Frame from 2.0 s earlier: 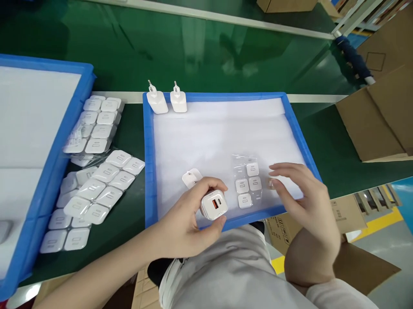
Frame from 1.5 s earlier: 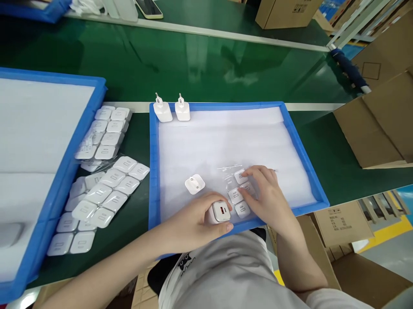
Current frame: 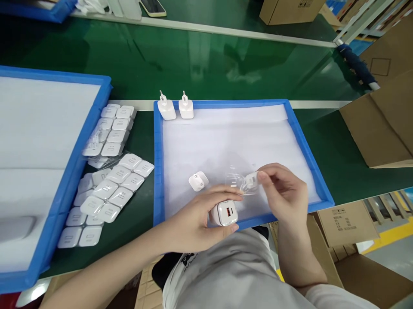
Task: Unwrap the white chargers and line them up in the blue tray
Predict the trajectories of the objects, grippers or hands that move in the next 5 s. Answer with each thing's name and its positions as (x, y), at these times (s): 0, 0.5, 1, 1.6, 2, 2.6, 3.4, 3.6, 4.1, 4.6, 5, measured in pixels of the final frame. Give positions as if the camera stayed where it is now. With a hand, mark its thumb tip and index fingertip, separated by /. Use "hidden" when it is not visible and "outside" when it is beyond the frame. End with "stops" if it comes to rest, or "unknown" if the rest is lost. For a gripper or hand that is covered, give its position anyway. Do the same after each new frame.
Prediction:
white USB charger: (225, 213) (225, 207) (226, 217) (226, 204) (214, 215) (219, 222) (215, 225) (215, 226) (216, 225) stops
white charger faceplate: (252, 180) (251, 201) (247, 207) (255, 204) (257, 202) (228, 224) (226, 226) stops
clear plastic sheet of faceplates: (237, 182) (228, 181) (224, 175) stops
left hand: (238, 226)/(246, 200) (245, 227)/(239, 191) (245, 247)/(242, 198) (240, 226)/(237, 195) (244, 237)/(229, 209) (235, 265)/(240, 217) (203, 235)/(240, 225) (201, 235)/(238, 225) (199, 234)/(239, 223) (200, 234)/(239, 222) (203, 239)/(237, 223)
right hand: (258, 173)/(256, 184) (261, 199)/(257, 196) (248, 199)/(248, 206) (259, 200)/(258, 201) (255, 216)/(258, 207) (236, 232)/(230, 235) (236, 233)/(226, 237) (241, 236)/(232, 243) (238, 235)/(230, 244) (237, 234)/(228, 242) (237, 229)/(225, 238)

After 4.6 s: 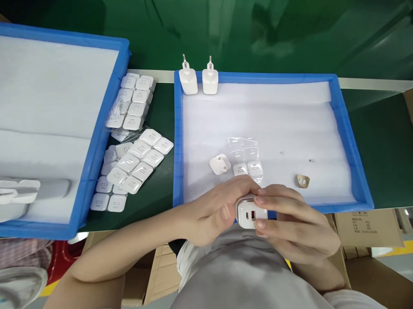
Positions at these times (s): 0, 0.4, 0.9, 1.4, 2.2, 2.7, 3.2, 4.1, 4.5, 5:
white USB charger: (245, 212) (248, 212) (250, 210) (249, 210) (245, 213) (242, 213) (245, 213) (243, 215) (225, 210) (252, 107)
white charger faceplate: (252, 215) (250, 214) (251, 213) (251, 211) (248, 213) (244, 214) (247, 215) (243, 218) (224, 216) (250, 105)
left hand: (235, 223)/(266, 212) (240, 229)/(265, 212) (235, 236)/(269, 214) (230, 217)/(265, 209) (269, 232)/(268, 215) (264, 219)/(265, 215) (258, 207)/(261, 215) (253, 210)/(262, 209) (255, 243)/(245, 211) (240, 202)/(215, 150)
right hand: (262, 223)/(254, 230) (262, 218)/(251, 226) (259, 218)/(251, 226) (260, 235)/(252, 219) (250, 222)/(284, 197) (250, 221)/(271, 203) (250, 222)/(260, 208) (243, 227)/(257, 202) (238, 206)/(217, 188) (241, 131)/(233, 105)

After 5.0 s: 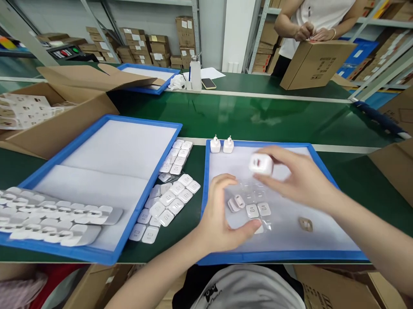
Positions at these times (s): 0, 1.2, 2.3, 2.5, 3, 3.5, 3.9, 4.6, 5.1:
white USB charger: (261, 164) (239, 146) stops
white USB charger: (236, 203) (249, 207) (264, 220) (260, 217) (252, 221) stops
brown adhesive backing paper: hidden (251, 201) (269, 206) (266, 206) (260, 211) (259, 211) (258, 210) (257, 213) (257, 214)
left hand: (259, 224)/(243, 186) (262, 218)/(261, 203) (269, 234)/(269, 208) (265, 225)/(269, 212) (255, 229)/(264, 216) (258, 230)/(264, 220) (261, 226)/(263, 218) (257, 230)/(263, 222) (263, 230)/(263, 223)
right hand: (255, 177)/(250, 163) (268, 216)/(262, 204) (273, 226)/(274, 207) (269, 224)/(269, 213) (266, 225)/(260, 222) (270, 226)/(265, 227) (266, 224)/(263, 228) stops

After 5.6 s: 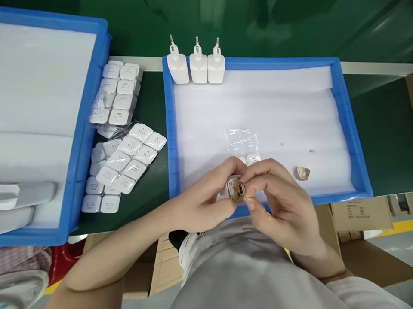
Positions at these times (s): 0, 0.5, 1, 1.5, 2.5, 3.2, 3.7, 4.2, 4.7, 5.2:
white USB charger: (236, 189) (235, 184) (237, 188) (233, 186) (238, 177) (224, 166) (221, 162) (236, 187) (223, 168) (235, 188)
clear plastic sheet of faceplates: (243, 147) (243, 147) (243, 147) (243, 147) (243, 147) (243, 147) (243, 147) (246, 155) stops
brown adhesive backing paper: (237, 189) (238, 183) (238, 187) (235, 185) (302, 173) (306, 173) stops
left hand: (235, 202)/(243, 191) (236, 199)/(243, 186) (239, 201)/(242, 189) (241, 198)/(245, 191) (244, 195)/(252, 169) (246, 167)/(236, 168) (242, 165)/(235, 163) (245, 199)/(249, 180) (241, 174)/(237, 162) (239, 196)/(247, 187)
right hand: (248, 198)/(248, 206) (245, 201)/(234, 204) (256, 191)/(250, 198) (247, 197)/(237, 201) (309, 177)/(303, 175) (249, 172)/(246, 159) (254, 168)/(244, 168) (257, 163)/(250, 160) (252, 167)/(248, 170) (253, 167)/(248, 165)

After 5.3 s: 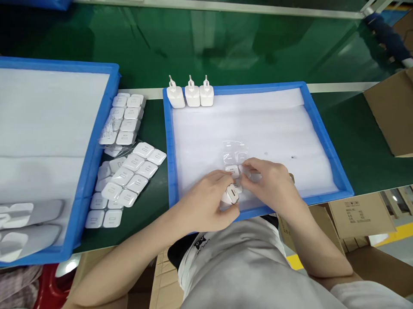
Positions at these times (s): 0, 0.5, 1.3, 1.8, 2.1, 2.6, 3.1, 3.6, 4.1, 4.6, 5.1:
white USB charger: (230, 195) (232, 194) (234, 193) (226, 192) (232, 192) (228, 198) (226, 202) (226, 203) (227, 203) (229, 205) (229, 206)
white charger faceplate: hidden hidden (281, 148) (255, 179) (260, 179) (244, 191) (230, 202) (226, 201) stops
left hand: (233, 202)/(239, 193) (235, 200)/(240, 188) (235, 202)/(238, 193) (253, 216)/(230, 187) (250, 214)/(243, 188) (251, 212)/(243, 196) (216, 206)/(245, 199) (217, 206)/(245, 201) (219, 210)/(246, 199) (221, 224)/(245, 205) (223, 211)/(244, 206)
right hand: (246, 174)/(241, 173) (264, 167)/(264, 160) (288, 145)/(280, 150) (261, 188)/(263, 179) (263, 192)/(268, 180) (253, 202)/(252, 188) (244, 213)/(231, 207) (239, 211)/(229, 205) (238, 212)/(231, 210) (241, 214)/(229, 211) (238, 216)/(248, 185)

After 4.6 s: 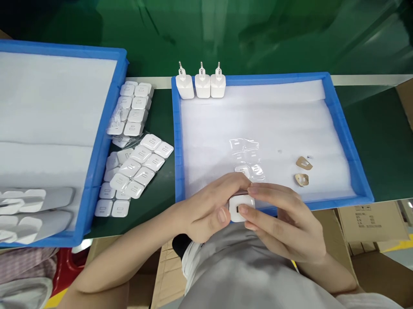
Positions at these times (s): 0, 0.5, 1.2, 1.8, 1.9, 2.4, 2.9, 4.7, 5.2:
white USB charger: (241, 207) (240, 208) (228, 202) (231, 207) (228, 206) (235, 201) (231, 193) (195, 205) hidden
white charger faceplate: (242, 208) (241, 209) (229, 202) (232, 208) (229, 207) (236, 202) (235, 193) hidden hidden
left hand: (235, 230)/(256, 206) (237, 216)/(256, 208) (244, 199)/(244, 206) (253, 222)/(248, 209) (252, 223)/(249, 208) (246, 208)/(256, 197) (244, 188)/(249, 187) (149, 239)/(149, 235) (148, 217)/(150, 215)
right hand: (252, 215)/(239, 212) (248, 218)/(264, 188) (241, 208)/(250, 189) (243, 212)/(243, 197) (245, 211)/(237, 202) (244, 207)/(242, 190) (241, 205)/(242, 171) (207, 263)/(178, 256) (210, 191)/(186, 183)

